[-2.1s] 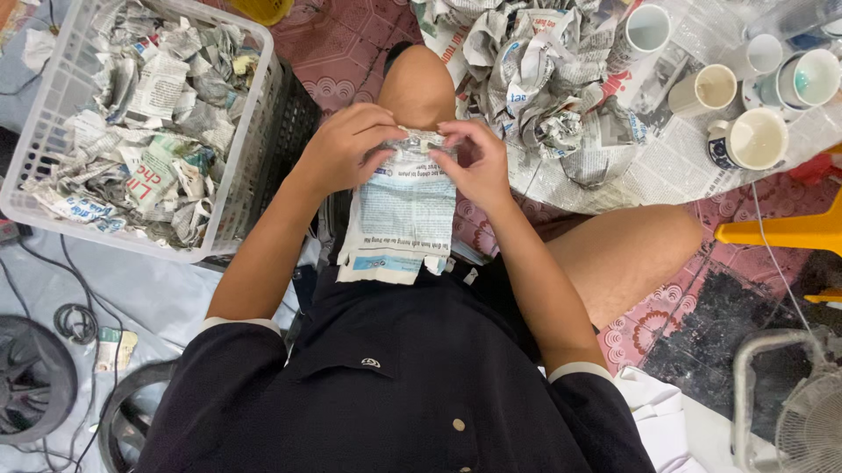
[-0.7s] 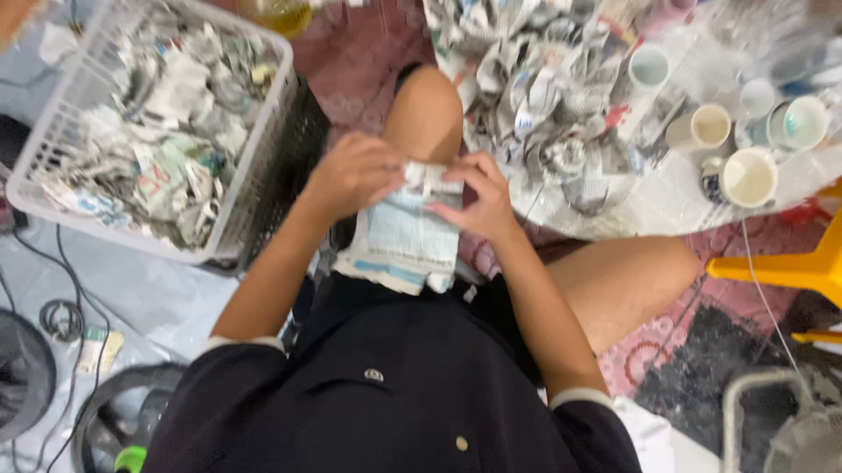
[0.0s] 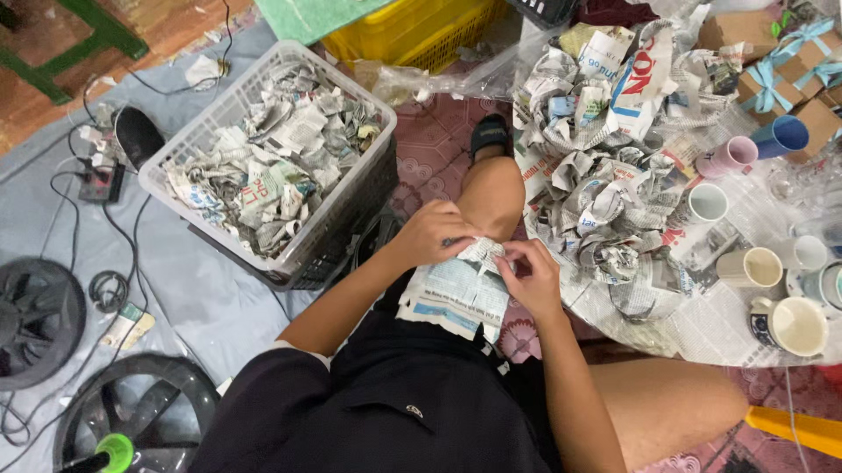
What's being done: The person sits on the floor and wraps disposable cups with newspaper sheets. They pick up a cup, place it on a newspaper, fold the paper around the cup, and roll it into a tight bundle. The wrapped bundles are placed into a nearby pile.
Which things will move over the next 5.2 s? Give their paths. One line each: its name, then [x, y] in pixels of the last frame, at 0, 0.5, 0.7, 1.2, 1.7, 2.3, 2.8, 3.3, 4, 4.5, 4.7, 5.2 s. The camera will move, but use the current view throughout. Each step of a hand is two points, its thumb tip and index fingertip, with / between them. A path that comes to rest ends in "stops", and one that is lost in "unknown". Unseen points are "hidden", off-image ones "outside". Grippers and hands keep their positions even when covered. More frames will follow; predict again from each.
newspaper sheet with blue text panel: [458, 289] [455, 278] [453, 277] [463, 251] [469, 264] [461, 292] [462, 295] [447, 306] [505, 248] [675, 247] [644, 220] [658, 134]
left hand: [471, 243]/[481, 232] [458, 240]/[477, 219] [453, 245]/[474, 232] [460, 241]/[467, 234] [464, 266]/[472, 247] [458, 287]/[465, 278] [450, 305]/[459, 299] [438, 310]/[444, 291] [482, 221]/[484, 229] [656, 210]/[650, 218] [637, 202]/[637, 212] [644, 212]/[655, 213]
right hand: [498, 256]/[507, 246] [491, 266]/[495, 243] [487, 267]/[492, 245] [483, 262]/[488, 242] [479, 276]/[480, 256] [478, 293]/[478, 266] [475, 313]/[467, 297] [462, 329]/[462, 301] [531, 265]/[532, 254] [677, 257]/[728, 252] [678, 213]/[683, 205] [677, 122]/[686, 121]

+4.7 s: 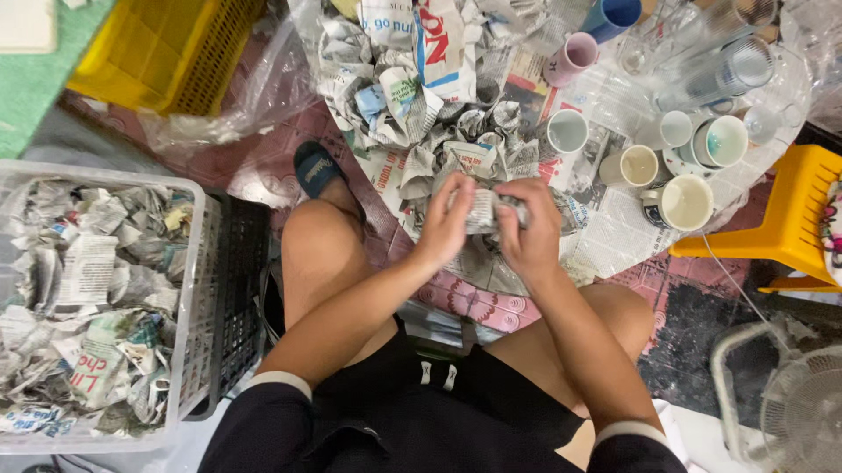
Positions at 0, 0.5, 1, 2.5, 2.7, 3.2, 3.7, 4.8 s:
newspaper sheet with blue text panel: [484, 210] [450, 114] [432, 121] hidden hidden hidden hidden hidden
left hand: [471, 187]/[478, 192] [479, 208]/[491, 197] [486, 219]/[497, 216] [245, 353]/[228, 330] [164, 341]/[141, 333] [179, 268]/[160, 269] [157, 271]/[157, 273] [217, 318]/[182, 334]
right hand: [507, 199]/[507, 190] [462, 93]/[469, 89] [433, 116]/[437, 100] [254, 408]/[232, 377] [241, 414]/[219, 381] [235, 367]/[220, 349] [238, 362]/[224, 342] [267, 352]/[257, 312]

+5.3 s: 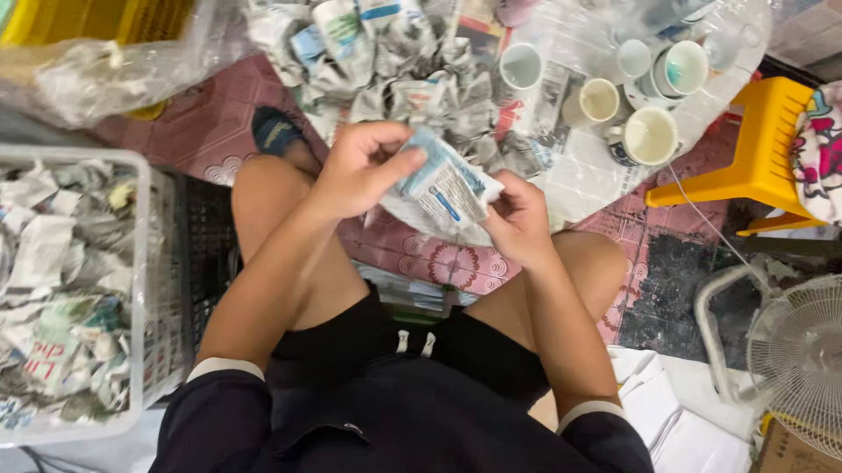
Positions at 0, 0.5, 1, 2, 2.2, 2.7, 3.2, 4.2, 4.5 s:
newspaper sheet with blue stripe and color photo: [445, 181] [491, 183] [499, 168] [458, 181] [453, 176] [455, 182] [465, 158] [352, 263] [371, 276]
left hand: [423, 158]/[428, 154] [472, 220]/[476, 165] [443, 175]/[437, 143] [397, 138]/[404, 132] [386, 135]/[390, 119] [414, 171]/[407, 133] [432, 171]/[423, 180] [368, 327]/[369, 284] [332, 316]/[331, 265]
right hand: [473, 205]/[477, 198] [477, 216]/[505, 218] [538, 197]/[541, 212] [532, 189]/[544, 209] [531, 183]/[540, 201] [512, 197]/[523, 211] [551, 168]/[555, 189] [427, 269]/[449, 265] [441, 280]/[461, 269]

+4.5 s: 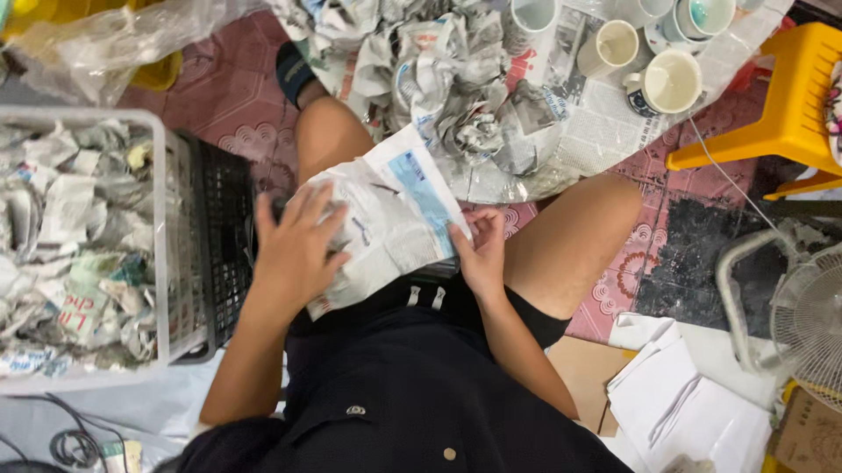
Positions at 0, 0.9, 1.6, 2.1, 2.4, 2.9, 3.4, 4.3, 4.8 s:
newspaper sheet with blue stripe and color photo: [382, 221] [386, 194] [414, 197] [420, 198] [424, 204] [387, 216] [331, 165] [356, 171] [357, 184]
white cup with teal inside: [708, 14] [708, 14] [708, 14] [716, 22] [762, 3] [583, 53] [347, 185] [325, 217] [314, 213]
left hand: [345, 257]/[342, 207] [435, 224]/[439, 168] [456, 238]/[477, 203] [458, 241]/[474, 219] [471, 233]/[483, 214] [409, 258]/[407, 248] [355, 274]/[346, 243] [329, 240]/[322, 219] [333, 241]/[321, 228]
right hand: [451, 227]/[471, 215] [504, 202]/[516, 174] [659, 40]/[669, 36] [678, 42]/[679, 37] [719, 33]/[725, 22] [558, 90]/[614, 96] [364, 217]/[365, 205] [342, 234]/[338, 224] [370, 145]/[368, 134]

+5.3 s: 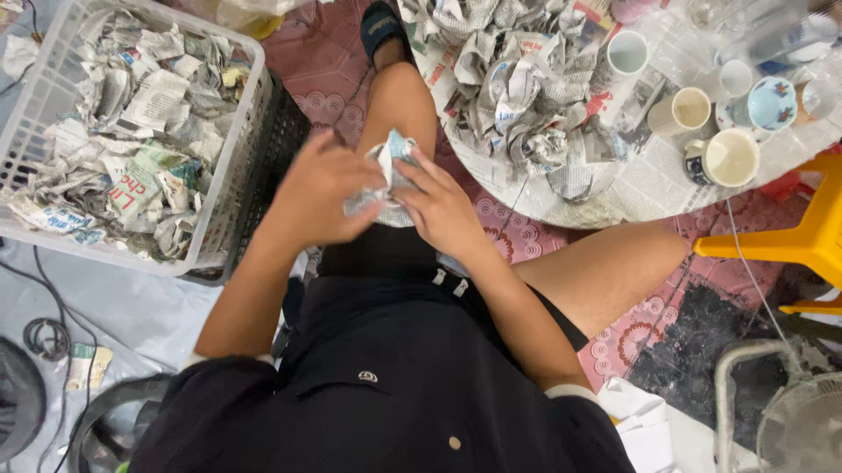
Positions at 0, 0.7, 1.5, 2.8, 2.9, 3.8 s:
newspaper sheet with blue stripe and color photo: [388, 177] [390, 198] [368, 189] [386, 189] [412, 198] [666, 26]
left hand: [378, 207]/[381, 188] [379, 169]/[390, 152] [329, 201]/[333, 209] [377, 235]/[375, 221] [402, 237]/[403, 221] [583, 159]/[601, 129]
right hand: [402, 201]/[393, 191] [439, 201]/[432, 190] [399, 217]/[383, 193] [393, 235]/[384, 212] [416, 233]/[412, 216] [642, 76]/[654, 61]

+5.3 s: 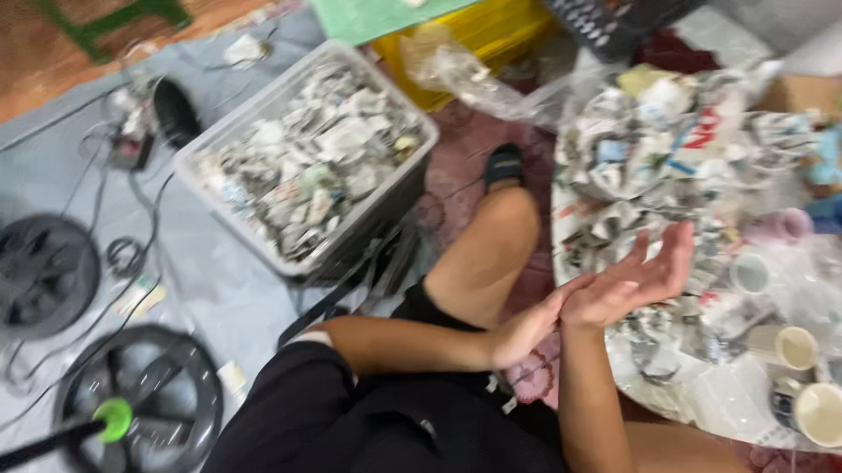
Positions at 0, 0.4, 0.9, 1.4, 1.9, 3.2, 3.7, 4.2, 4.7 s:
newspaper piece with black-and-white photo: hidden hidden hidden hidden [402, 156] [589, 308] [587, 324] [590, 317] [608, 328]
left hand: [555, 293]/[589, 282] [510, 361]/[532, 311] [398, 162]/[396, 158] [384, 170]/[385, 170] [380, 132]/[375, 128] [570, 301]/[574, 304] [556, 290]/[568, 291] [564, 320]/[584, 304] [578, 330]/[595, 317]
right hand: [621, 281]/[671, 246] [594, 281]/[644, 247] [461, 286]/[480, 253] [461, 267]/[472, 240] [467, 273]/[480, 252] [619, 333]/[609, 327] [640, 346]/[637, 342] [655, 344]/[650, 331] [659, 351]/[661, 348]

